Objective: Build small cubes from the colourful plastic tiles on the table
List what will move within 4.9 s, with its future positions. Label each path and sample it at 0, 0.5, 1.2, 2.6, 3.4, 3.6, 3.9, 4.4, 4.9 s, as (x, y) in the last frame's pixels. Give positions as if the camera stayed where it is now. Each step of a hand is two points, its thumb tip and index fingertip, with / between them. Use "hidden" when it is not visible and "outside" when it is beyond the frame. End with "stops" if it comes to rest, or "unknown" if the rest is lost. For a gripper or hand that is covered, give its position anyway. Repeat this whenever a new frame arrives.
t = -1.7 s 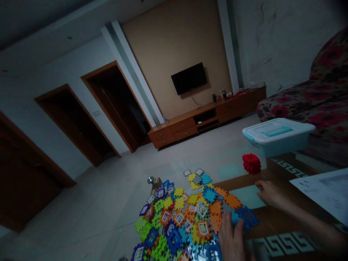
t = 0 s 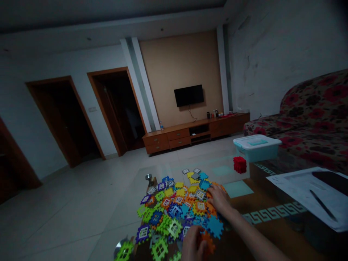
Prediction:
stack of plain orange tiles: (207, 243) (206, 243) (206, 243) (206, 243) (214, 253) (212, 253) (212, 254) (214, 253) (217, 256)
plain orange tile: hidden hidden hidden (218, 198) (215, 216) (213, 226) (212, 252) hidden hidden
left hand: (204, 240)/(203, 230) (183, 210)/(185, 202) (185, 205)/(192, 200) (192, 202)/(189, 192) outside/(204, 226) outside/(202, 225) outside/(199, 221) outside/(206, 232) outside/(210, 237)
right hand: (210, 200)/(206, 194) (208, 188)/(207, 189) (211, 209)/(206, 206) (219, 192)/(213, 190) (215, 209)/(211, 206) (213, 220)/(211, 217) (213, 247)/(208, 241) (224, 249)/(221, 253) (217, 206)/(213, 201)

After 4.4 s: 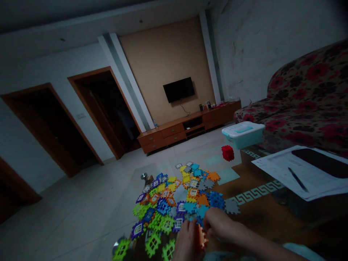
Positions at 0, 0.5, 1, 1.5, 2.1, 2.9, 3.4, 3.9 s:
stack of plain orange tiles: (201, 238) (204, 241) (207, 232) (209, 231) (211, 228) (207, 231) (200, 235) (201, 234)
plain orange tile: (203, 200) (202, 197) (202, 195) (204, 197) (208, 184) (202, 193) hidden hidden
left hand: (197, 256)/(196, 221) (204, 260)/(200, 224) (207, 258)/(198, 217) (209, 254)/(198, 217) (212, 241)/(207, 215) (206, 250)/(203, 222) (204, 252)/(197, 221) (195, 257)/(195, 228)
right hand: (212, 233)/(209, 237) (206, 196)/(203, 191) (205, 201)/(198, 194) (204, 195)/(201, 193) (206, 182)/(205, 182) (203, 181)/(198, 182) (206, 244)/(192, 225) (211, 245)/(194, 222)

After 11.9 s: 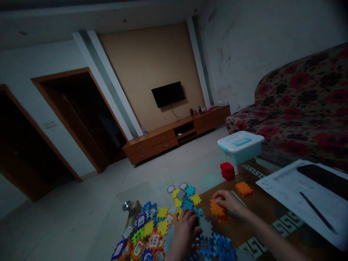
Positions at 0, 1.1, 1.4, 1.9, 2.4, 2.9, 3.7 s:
plain orange tile: (217, 209) (236, 228) (243, 229) (244, 227) hidden hidden hidden
plain orange tile: hidden (199, 203) (235, 219) (241, 222) hidden hidden hidden
left hand: (197, 228)/(199, 220) (199, 212)/(198, 201) (236, 229)/(232, 215) (243, 231)/(239, 219) (242, 198)/(236, 178) (248, 191)/(243, 174) outside/(203, 252)
right hand: (217, 202)/(212, 201) (246, 236)/(229, 225) (255, 221)/(237, 203) (254, 210)/(245, 196) (271, 191)/(264, 184) (280, 184)/(271, 180) (231, 247)/(222, 244)

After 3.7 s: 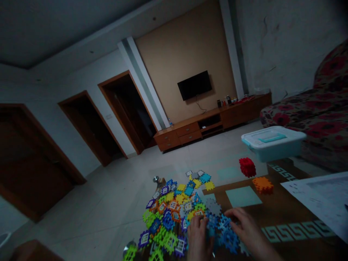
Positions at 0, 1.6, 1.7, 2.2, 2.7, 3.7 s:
orange tile with white window: hidden hidden (161, 209) (162, 203) (155, 202) (192, 244)
left hand: (208, 242)/(208, 220) (160, 228)/(165, 212) (158, 217)/(163, 205) (163, 207)/(166, 206) (155, 200)/(157, 199) (190, 248)/(194, 244)
right hand: (231, 222)/(224, 218) outside outside unknown

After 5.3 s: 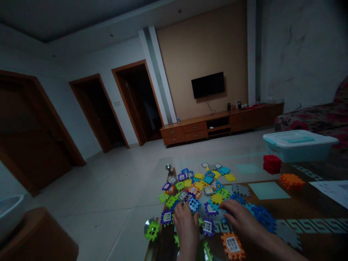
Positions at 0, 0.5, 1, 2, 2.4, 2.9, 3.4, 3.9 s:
orange tile with white window: (233, 246) (233, 246) (233, 246) (236, 236) (233, 240) hidden hidden hidden
orange tile with white window: hidden hidden hidden hidden hidden (197, 190) (210, 190) hidden
left hand: (193, 216)/(190, 205) (176, 216)/(180, 211) (177, 210)/(179, 202) (233, 244)/(233, 233) (218, 230)/(219, 223) (171, 200)/(174, 196) (169, 188)/(172, 185) (169, 184)/(172, 186)
right hand: (225, 215)/(218, 211) (198, 197)/(189, 194) (203, 197)/(194, 190) (244, 224)/(231, 209) (212, 200)/(201, 196) (197, 200)/(196, 193) (212, 188)/(208, 186) (227, 227)/(223, 224)

